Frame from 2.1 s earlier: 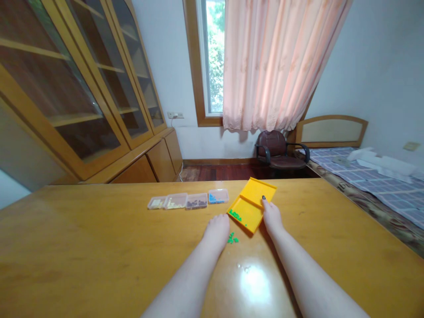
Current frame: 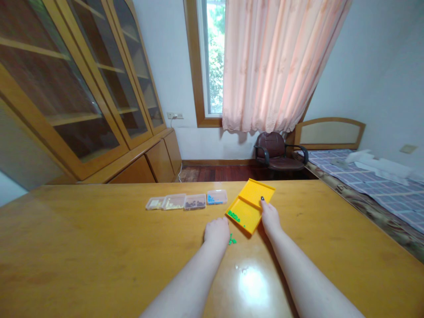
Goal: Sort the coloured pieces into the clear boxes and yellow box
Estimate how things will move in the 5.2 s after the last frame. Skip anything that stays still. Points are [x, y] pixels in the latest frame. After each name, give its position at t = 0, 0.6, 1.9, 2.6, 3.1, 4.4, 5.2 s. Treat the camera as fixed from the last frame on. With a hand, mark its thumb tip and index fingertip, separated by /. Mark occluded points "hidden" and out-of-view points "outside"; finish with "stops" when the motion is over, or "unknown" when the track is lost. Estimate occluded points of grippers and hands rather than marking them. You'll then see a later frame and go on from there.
left hand: [223, 224]/[224, 225] [230, 220]/[225, 219] [228, 224]/[219, 221] [232, 224]/[227, 212] [224, 252]/[212, 228] [221, 221]/[218, 226] [219, 221]/[216, 224]

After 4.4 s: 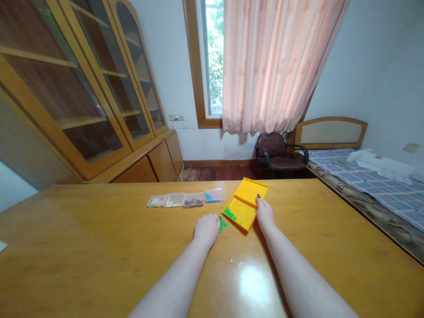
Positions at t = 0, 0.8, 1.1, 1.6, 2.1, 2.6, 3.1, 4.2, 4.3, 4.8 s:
left hand: [218, 218]/[216, 223] [216, 219]/[214, 221] [215, 219]/[213, 222] [216, 221]/[214, 224] [214, 225]/[215, 228] [210, 220]/[208, 224] [233, 206]/[232, 209] [210, 223]/[208, 225] [210, 223]/[209, 225] [215, 208]/[216, 209]

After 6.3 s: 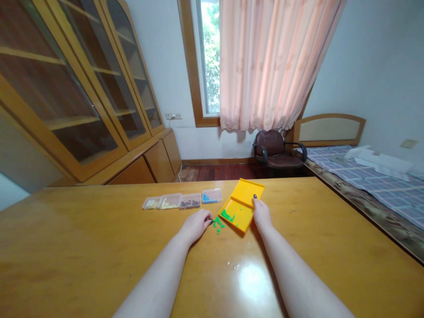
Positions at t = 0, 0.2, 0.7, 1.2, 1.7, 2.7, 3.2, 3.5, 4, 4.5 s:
left hand: [210, 222]/[211, 221] [210, 219]/[211, 221] [217, 206]/[221, 198] [215, 219]/[219, 218] [213, 218]/[213, 219] [214, 220]/[218, 219] [213, 217]/[213, 219] [217, 209]/[219, 210] [211, 210]/[214, 207] [210, 211]/[213, 210]

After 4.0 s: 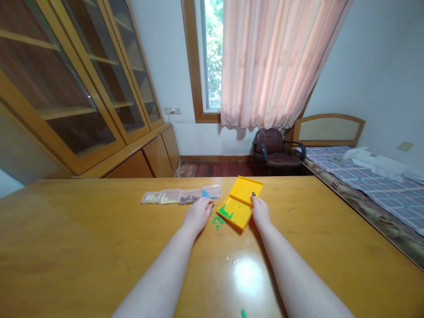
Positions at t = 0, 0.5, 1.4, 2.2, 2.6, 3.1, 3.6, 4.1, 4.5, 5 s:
yellow hinged plastic box: [240, 202] [241, 201] [253, 198] [244, 201] stops
left hand: [210, 206]/[214, 204] [210, 207]/[213, 206] [218, 215]/[216, 216] [222, 209]/[223, 206] outside/[251, 313] [235, 248]/[233, 248] [211, 214]/[213, 212] [212, 216]/[212, 217] [221, 209]/[224, 205] [218, 218]/[221, 217]
right hand: [252, 195]/[247, 198] [254, 194]/[249, 198] [266, 193]/[259, 195] [256, 194]/[250, 196] stops

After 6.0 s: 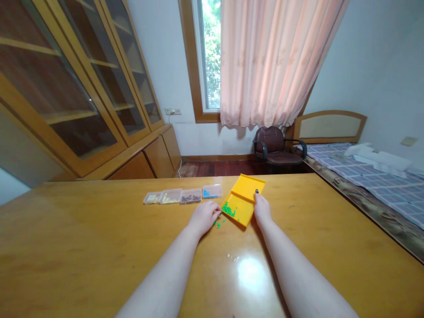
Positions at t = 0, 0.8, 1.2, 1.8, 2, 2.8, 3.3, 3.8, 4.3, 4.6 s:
left hand: [221, 212]/[221, 212] [226, 221]/[223, 220] [223, 213]/[222, 215] [225, 216]/[221, 215] [224, 215]/[223, 216] [227, 213]/[225, 216] [213, 209]/[212, 210] [220, 213]/[219, 216] [223, 206]/[221, 201] [221, 220]/[214, 221]

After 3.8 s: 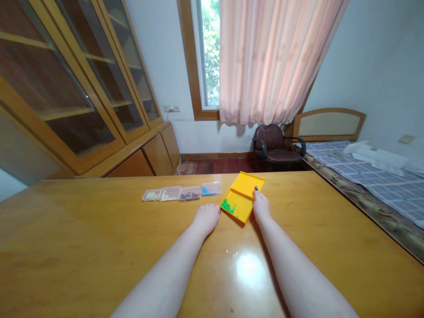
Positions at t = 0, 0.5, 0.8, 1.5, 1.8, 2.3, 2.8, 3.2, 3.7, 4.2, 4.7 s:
left hand: [219, 211]/[218, 213] [222, 203]/[220, 199] [220, 218]/[213, 218] [216, 210]/[214, 213] [219, 203]/[219, 195] [217, 218]/[210, 215] [214, 213]/[213, 215] [215, 203]/[213, 207] [214, 202]/[214, 202] [222, 217]/[219, 219] [227, 212]/[222, 192]

